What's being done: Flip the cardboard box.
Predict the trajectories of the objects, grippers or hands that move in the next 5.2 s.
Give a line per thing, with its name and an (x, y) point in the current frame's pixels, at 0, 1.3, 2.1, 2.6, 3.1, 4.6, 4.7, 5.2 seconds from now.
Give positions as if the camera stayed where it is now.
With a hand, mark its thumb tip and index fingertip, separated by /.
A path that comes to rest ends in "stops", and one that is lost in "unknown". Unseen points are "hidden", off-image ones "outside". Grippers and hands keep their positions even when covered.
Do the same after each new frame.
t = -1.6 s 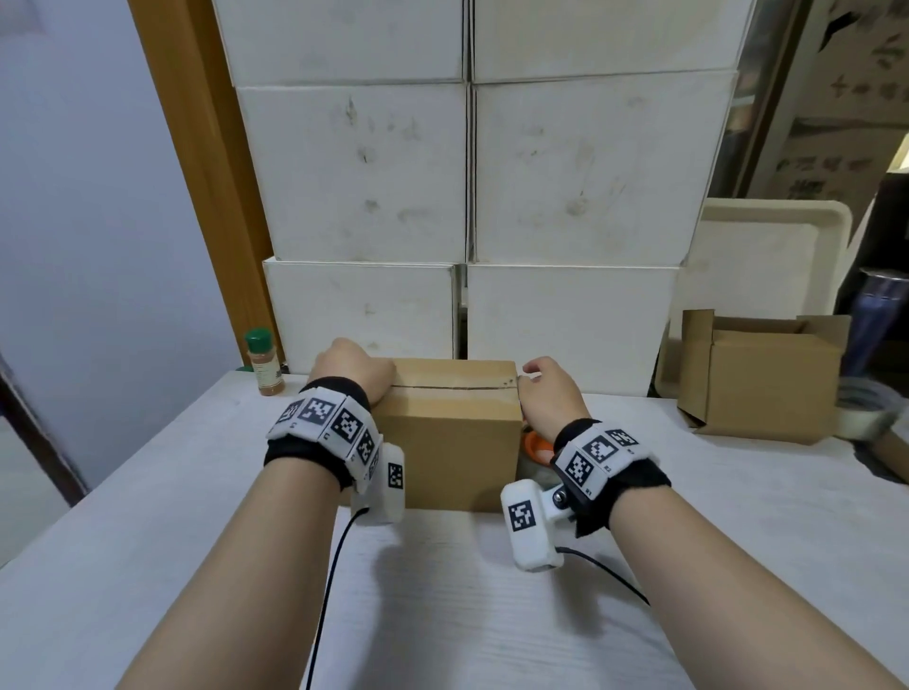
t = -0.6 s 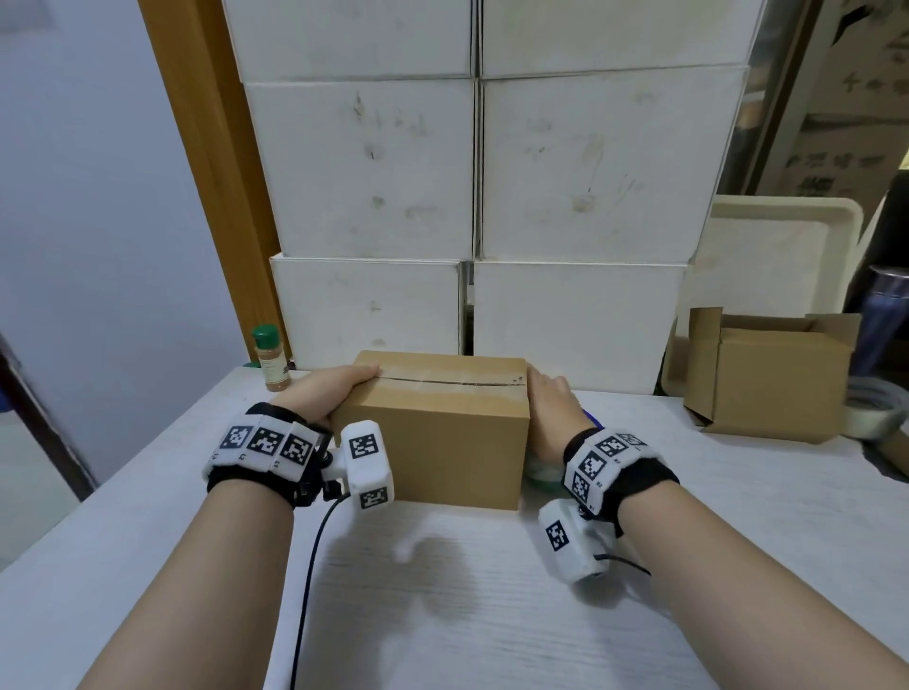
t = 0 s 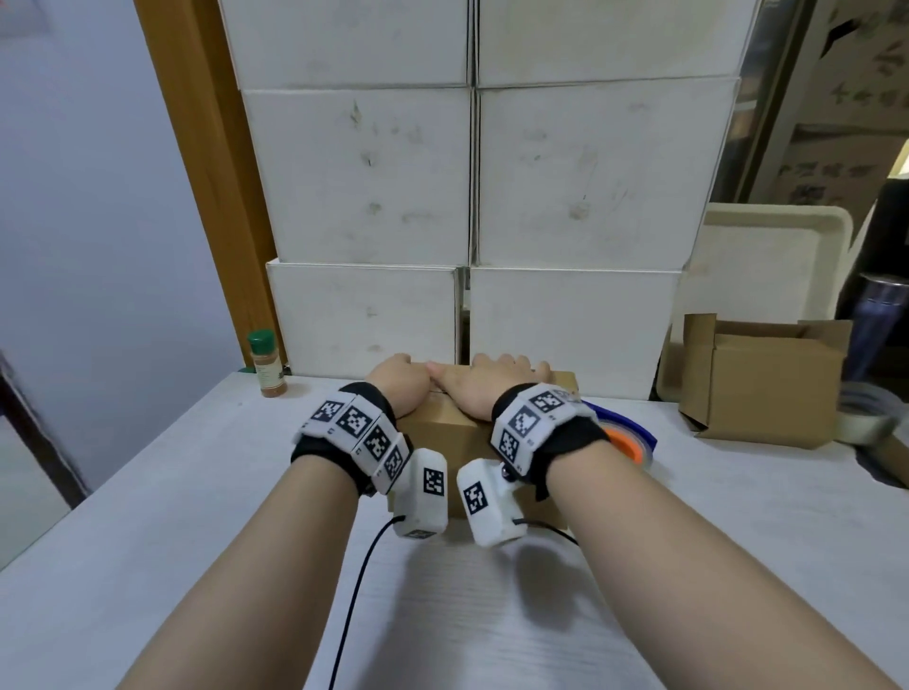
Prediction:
closed brown cardboard box: (469, 438) (480, 442) (487, 441) (471, 436) (476, 438) (478, 438) (482, 438) (489, 437)
left hand: (415, 367)/(409, 372) (455, 375)/(406, 385) (403, 341)/(391, 386) (401, 363)/(410, 378) (410, 349)/(411, 382) (416, 359)/(405, 385) (419, 360)/(408, 385) (424, 359)/(412, 387)
right hand: (426, 361)/(478, 369) (510, 378)/(566, 374) (558, 356)/(565, 384) (388, 370)/(457, 367) (406, 386)/(453, 370) (414, 385)/(469, 364) (419, 387)/(492, 366) (495, 387)/(549, 361)

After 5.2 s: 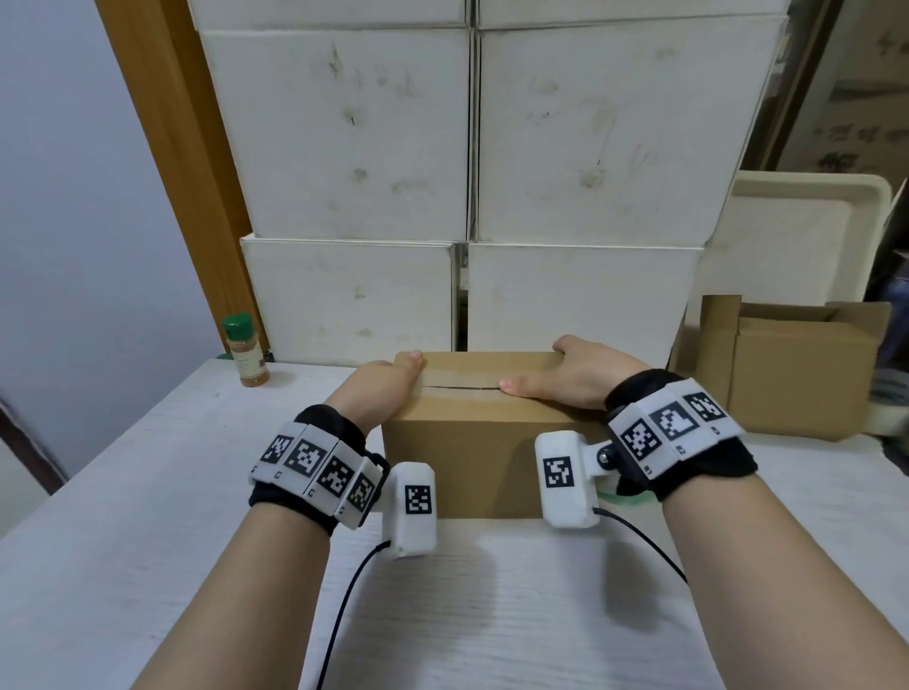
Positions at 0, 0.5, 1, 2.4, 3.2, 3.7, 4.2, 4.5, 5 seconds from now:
closed brown cardboard box: (490, 434) (496, 434) (498, 433) (485, 431) (510, 430) (508, 429) (506, 428) (508, 432) (493, 400)
left hand: (418, 347)/(405, 377) (414, 342)/(409, 380) (409, 347)/(415, 390) (438, 341)/(436, 373) (437, 349)/(431, 377) (399, 347)/(444, 378) (394, 361)/(430, 392) (402, 364)/(438, 396) (351, 325)/(369, 335)
right hand: (497, 380)/(556, 348) (566, 384)/(575, 378) (590, 384)/(567, 379) (411, 379)/(438, 379) (572, 365)/(583, 389) (590, 360)/(576, 383) (608, 375)/(605, 384) (603, 390)/(606, 402) (631, 302)/(600, 309)

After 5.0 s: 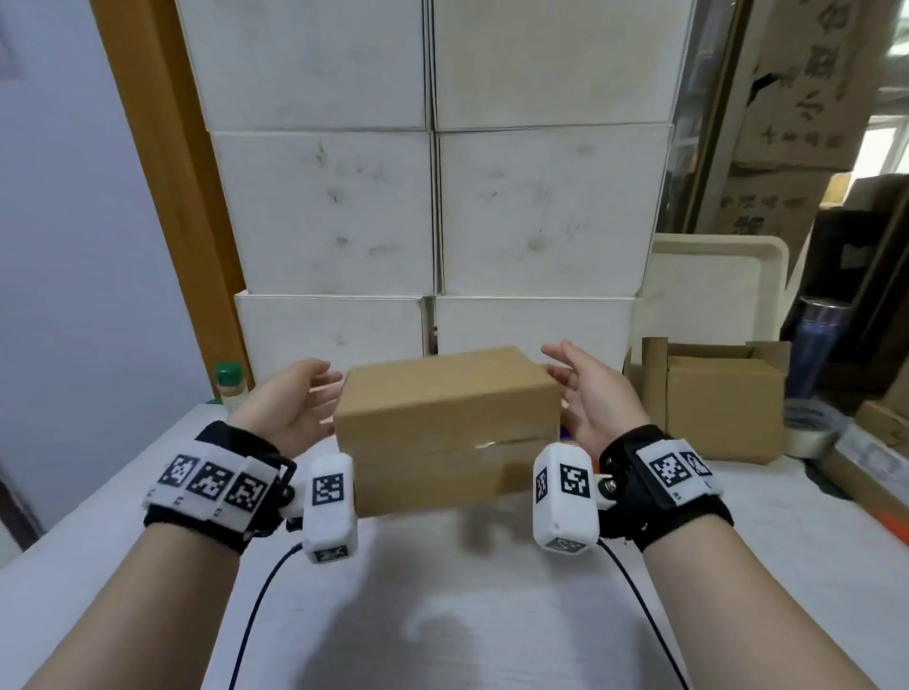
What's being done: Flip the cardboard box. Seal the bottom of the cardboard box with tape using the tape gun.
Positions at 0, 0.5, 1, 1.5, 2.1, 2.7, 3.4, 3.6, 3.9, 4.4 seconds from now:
closed brown cardboard box: (447, 430) (456, 426) (452, 439) (459, 465) (450, 466) stops
blue and orange tape gun: (570, 459) (570, 459) (570, 459) (570, 459) (570, 450) (562, 405) (489, 320) (461, 360) (462, 362) (457, 375)
left hand: (329, 370)/(344, 377) (385, 379)/(381, 372) (389, 368)/(370, 360) (414, 394)/(415, 371) (486, 403)/(474, 381) (484, 403)/(474, 381) (471, 391)/(467, 371) (413, 374)/(430, 359) (391, 354)/(413, 356) (394, 345)/(409, 363)
right hand: (563, 346)/(541, 351) (542, 366)/(522, 399) (512, 369)/(530, 408) (514, 392)/(523, 428) (588, 461)/(595, 466) (597, 409)/(584, 417) (515, 336)/(514, 316) (485, 367)/(476, 352) stops

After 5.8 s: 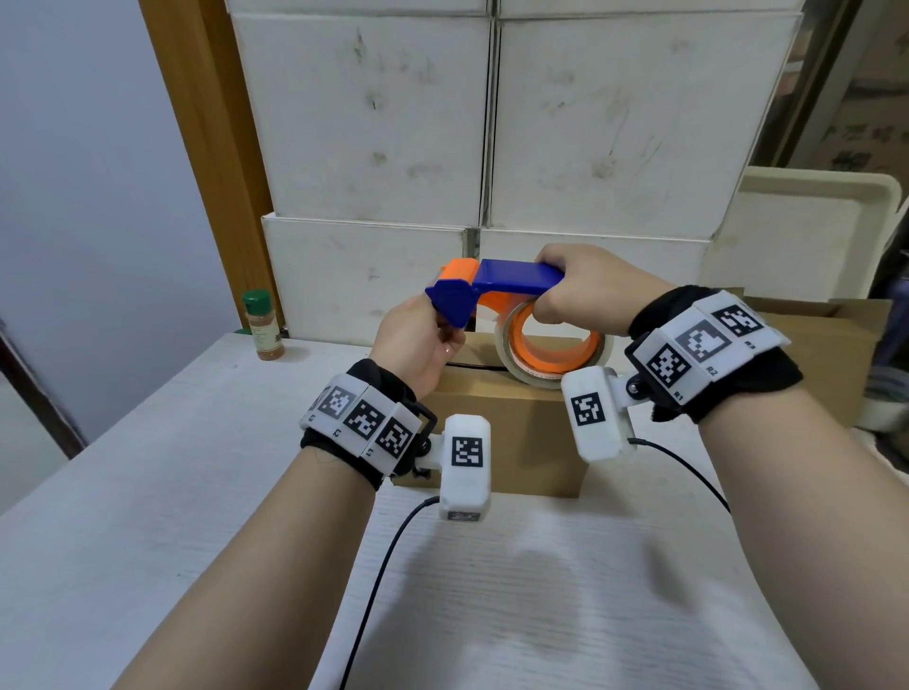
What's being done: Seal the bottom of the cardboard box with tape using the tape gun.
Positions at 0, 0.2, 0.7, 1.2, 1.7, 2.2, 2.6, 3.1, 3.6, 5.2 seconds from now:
blue and orange tape gun: (521, 306) (522, 306) (524, 306) (525, 306) (516, 306) (553, 316) (549, 312) (544, 306) (546, 297) (560, 309)
left hand: (443, 308)/(452, 299) (442, 301)/(455, 299) (439, 273)/(460, 287) (446, 294)/(448, 286) (418, 296)/(420, 286) (279, 300)/(285, 295) (400, 292)/(420, 305) (450, 306)/(470, 303) (465, 283)/(480, 307) unknown
right hand: (534, 311)/(527, 288) (535, 313)/(526, 286) (540, 312)/(530, 287) (541, 314)/(534, 288) (542, 312)/(523, 286) (569, 301)/(552, 291) (569, 307)/(550, 287) (568, 310)/(546, 286) (566, 314)/(542, 279) (586, 312)/(556, 284)

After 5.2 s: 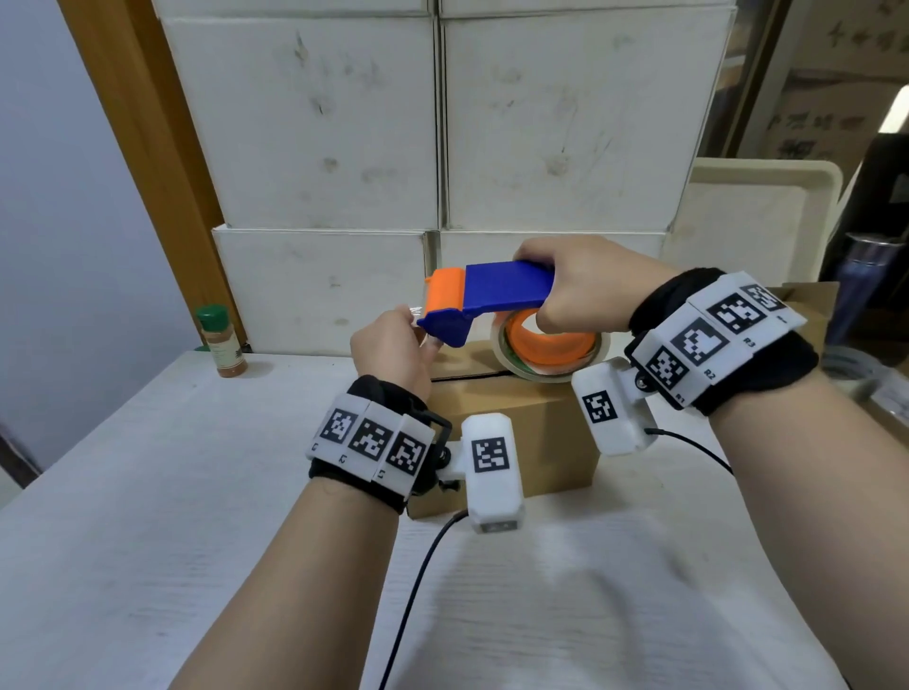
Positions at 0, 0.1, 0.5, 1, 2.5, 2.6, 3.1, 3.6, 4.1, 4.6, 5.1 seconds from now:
closed brown cardboard box: (500, 417) (500, 417) (500, 417) (500, 417) (500, 417) (500, 417) (500, 417) (500, 417) (494, 428) (493, 426) (477, 426)
blue and orange tape gun: (517, 310) (523, 311) (526, 313) (505, 327) (483, 338) (482, 339) (481, 341) (481, 340) (484, 338) (489, 335) (473, 332)
right hand: (543, 311)/(512, 284) (550, 312)/(519, 284) (550, 312)/(510, 283) (526, 310)/(485, 297) (501, 321)/(468, 306) (502, 323)/(466, 307) (499, 325)/(461, 307) (499, 324)/(462, 307) (503, 322)/(466, 305) (514, 317)/(460, 299) (498, 312)/(450, 302)

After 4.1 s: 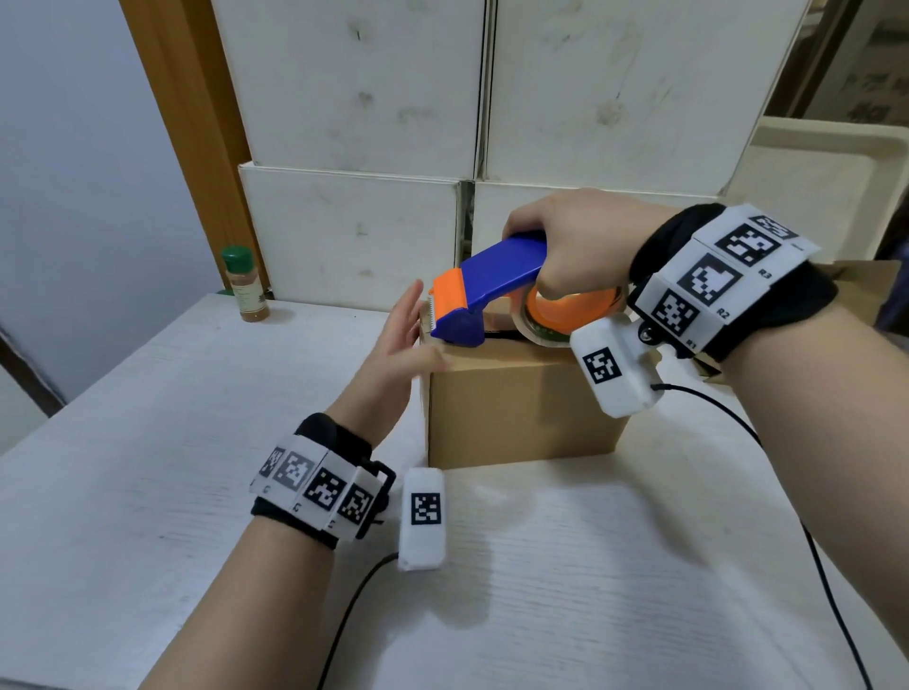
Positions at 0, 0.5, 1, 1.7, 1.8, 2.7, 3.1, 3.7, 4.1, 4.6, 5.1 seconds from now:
closed brown cardboard box: (521, 387) (519, 385) (503, 383) (488, 380) (485, 381) (473, 370) (472, 368) (471, 366) (469, 372) stops
blue and orange tape gun: (521, 292) (527, 289) (511, 285) (496, 285) (498, 284) (540, 278) (535, 281) (526, 287) (524, 287) (522, 288) (516, 290)
left hand: (464, 364)/(435, 278) (488, 392)/(449, 300) (464, 388)/(435, 295) (431, 389)/(418, 296) (429, 392)/(418, 298) (416, 391)/(405, 294) (414, 385)/(404, 290) (400, 327)/(407, 288) (391, 284)/(398, 291) (413, 277)/(405, 267) (414, 297)/(416, 296)
right hand: (544, 276)/(504, 257) (557, 271)/(498, 250) (540, 264)/(489, 252) (527, 262)/(481, 254) (530, 262)/(482, 253) (578, 261)/(521, 246) (564, 263)/(514, 251) (551, 264)/(509, 257) (545, 265)/(506, 256) (542, 267)/(506, 259) (534, 269)/(502, 260)

